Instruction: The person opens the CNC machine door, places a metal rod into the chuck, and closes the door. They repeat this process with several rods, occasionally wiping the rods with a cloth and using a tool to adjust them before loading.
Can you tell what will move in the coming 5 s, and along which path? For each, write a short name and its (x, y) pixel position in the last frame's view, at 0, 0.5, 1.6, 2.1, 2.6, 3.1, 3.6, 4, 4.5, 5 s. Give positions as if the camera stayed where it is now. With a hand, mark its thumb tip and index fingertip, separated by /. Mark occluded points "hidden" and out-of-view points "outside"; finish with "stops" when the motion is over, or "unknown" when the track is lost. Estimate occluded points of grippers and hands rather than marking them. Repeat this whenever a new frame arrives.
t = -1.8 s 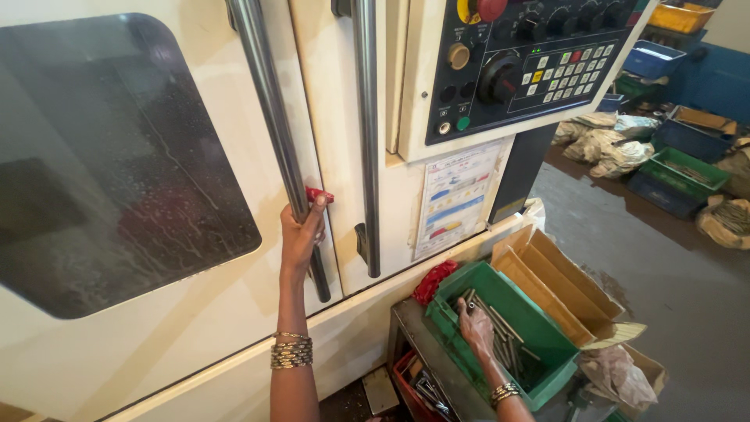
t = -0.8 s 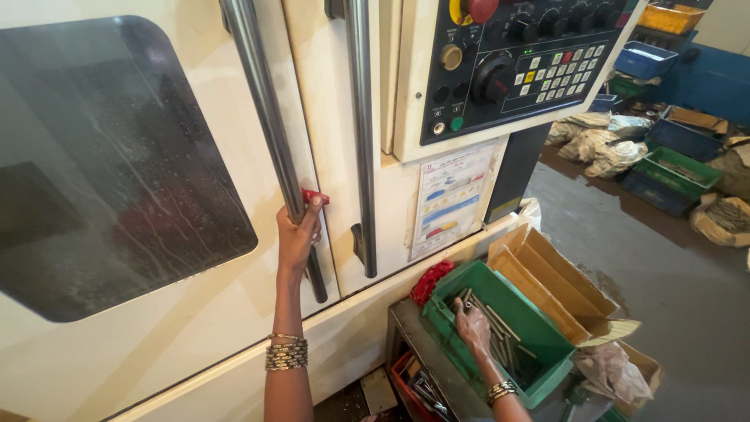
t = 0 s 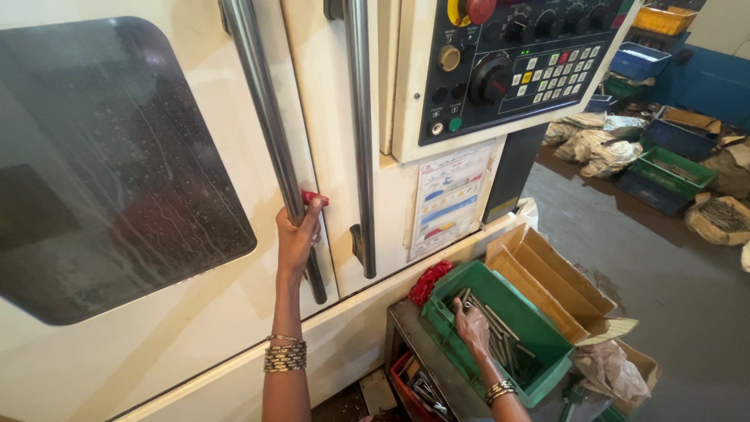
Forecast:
cream sliding machine door with window: (155, 179) (156, 178) (157, 179) (157, 178) (157, 178) (157, 178) (156, 177) (157, 177) (158, 177) (99, 204)
left hand: (318, 198)/(326, 207) (320, 197)/(326, 206) (320, 198)/(325, 208) (320, 198)/(325, 207) (319, 198)/(325, 208) (319, 198)/(324, 208) (319, 197)/(325, 207) (320, 198)/(325, 206) (318, 198)/(323, 207) (266, 222)/(276, 228)

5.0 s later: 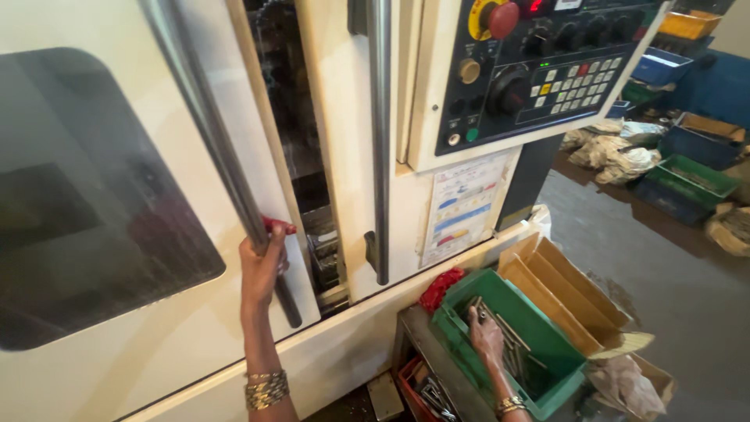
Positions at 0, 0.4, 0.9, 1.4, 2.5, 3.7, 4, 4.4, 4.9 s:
cream sliding machine door with window: (117, 205) outside outside outside outside outside outside (9, 315) (112, 297)
steel rod: (480, 313) (475, 316) (246, 256) (216, 167) (207, 174) (165, 182) (165, 182) (165, 182) hidden
steel rod with machined end: hidden hidden hidden (191, 181) (178, 183) (214, 206) (313, 277) (461, 189) (457, 178)
left hand: (279, 227)/(289, 232) (189, 255)/(203, 259) (63, 293)/(83, 299) outside/(22, 319) outside/(7, 328) (1, 320)/(14, 323) outside/(3, 353) unknown
right hand: (471, 304)/(478, 319) (471, 313)/(471, 309) (252, 256)/(244, 255) (229, 161)/(219, 164) (193, 176)/(195, 173) (202, 213)/(207, 184) (294, 262)/(295, 250) (445, 185)/(476, 144) (445, 179)/(470, 131)

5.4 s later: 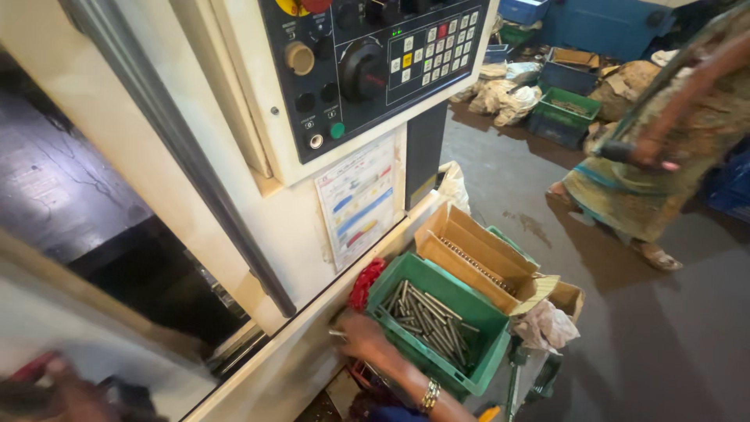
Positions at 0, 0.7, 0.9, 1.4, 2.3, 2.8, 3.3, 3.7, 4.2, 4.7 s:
cream sliding machine door with window: (59, 340) (67, 250) (84, 260) (23, 295) outside stops
steel rod with machined end: (339, 334) (329, 358) (326, 365) (317, 385) outside outside outside (319, 420) outside outside
left hand: (51, 366)/(44, 370) (174, 282)/(152, 281) (180, 298)/(162, 297) (266, 370)/(201, 373) outside outside/(240, 419) outside/(273, 417) outside/(294, 420) outside outside
right hand: (339, 346)/(339, 329) (340, 337)/(341, 330) (339, 338)/(338, 331) (330, 391)/(321, 382) outside outside outside/(298, 397) outside/(314, 387) outside/(308, 408) (325, 417)/(323, 373)

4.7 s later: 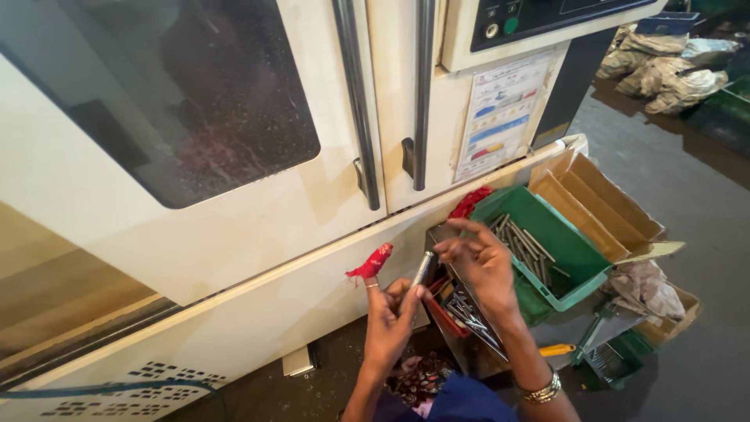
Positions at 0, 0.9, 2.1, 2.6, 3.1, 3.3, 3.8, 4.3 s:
steel rod with machined end: (420, 274) (419, 273) (410, 273) (411, 265) (412, 269) (407, 269) (412, 273) (419, 259)
left hand: (420, 286)/(398, 265) (415, 286)/(406, 268) (411, 284)/(413, 281) (412, 289)/(412, 287) (412, 283)/(409, 278) (410, 280)/(396, 261) (414, 283)/(406, 259) (416, 276)/(406, 265)
right hand: (445, 252)/(449, 224) (419, 268)/(427, 234) (411, 267)/(414, 233) (415, 264)/(417, 228) (419, 258)/(420, 233) (416, 263)/(415, 235) (419, 252)/(424, 228) (418, 257)/(423, 234)

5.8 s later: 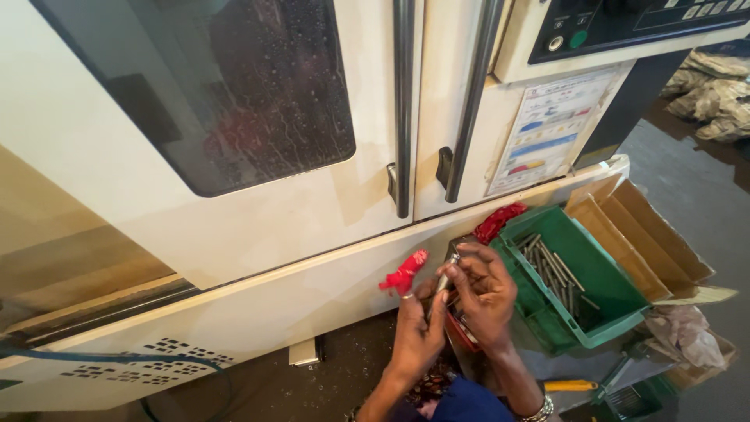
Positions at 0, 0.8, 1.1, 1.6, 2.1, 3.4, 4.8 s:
steel rod with machined end: (445, 278) (435, 268) (445, 259) (490, 278) (473, 297) (521, 276) (528, 258)
yellow-handled deburring tool: (570, 386) (570, 386) (570, 386) (590, 394) (576, 378) (583, 296) (594, 263)
left hand: (444, 295)/(437, 275) (431, 275)/(425, 265) (444, 262)/(431, 246) (488, 278)/(477, 264) (470, 298)/(459, 278) (518, 283)/(504, 261) (521, 258)/(518, 251)
right hand: (448, 269)/(460, 243) (476, 286)/(483, 285) (503, 343)/(508, 319) (545, 398)/(539, 367) (549, 396)/(542, 371) (542, 299)/(546, 279) (549, 276)/(554, 257)

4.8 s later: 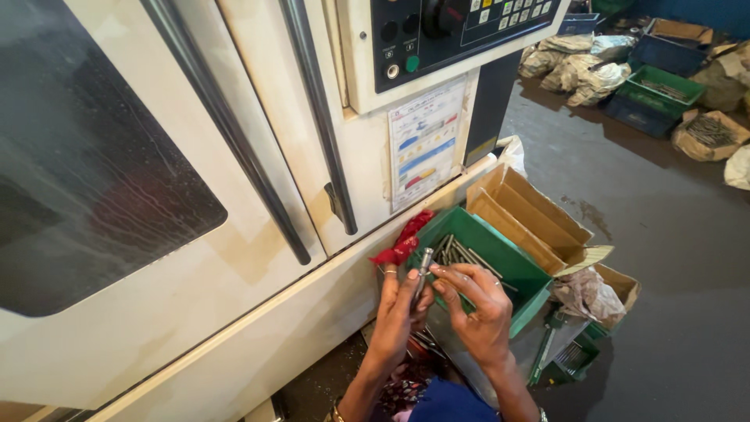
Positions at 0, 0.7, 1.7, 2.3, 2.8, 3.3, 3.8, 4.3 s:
steel rod with machined end: (422, 270) (444, 296) (405, 271) (408, 274) (436, 291) (440, 289) (439, 290) (437, 284)
yellow-handled deburring tool: (451, 279) (474, 301) (439, 317) (475, 303) (475, 283) (484, 280) (485, 280) (496, 279)
left hand: (413, 273)/(413, 264) (416, 292)/(415, 273) (397, 266)/(415, 256) (408, 284)/(399, 255) (440, 302)/(412, 269) (441, 302)/(421, 278) (446, 311)/(425, 295) (441, 294)/(421, 273)
right hand: (439, 284)/(438, 267) (434, 304)/(435, 289) (403, 318)/(415, 279) (422, 301)/(432, 285) (441, 280)/(436, 264) (457, 271)/(460, 259) (453, 273)/(453, 262) (458, 268)/(460, 256)

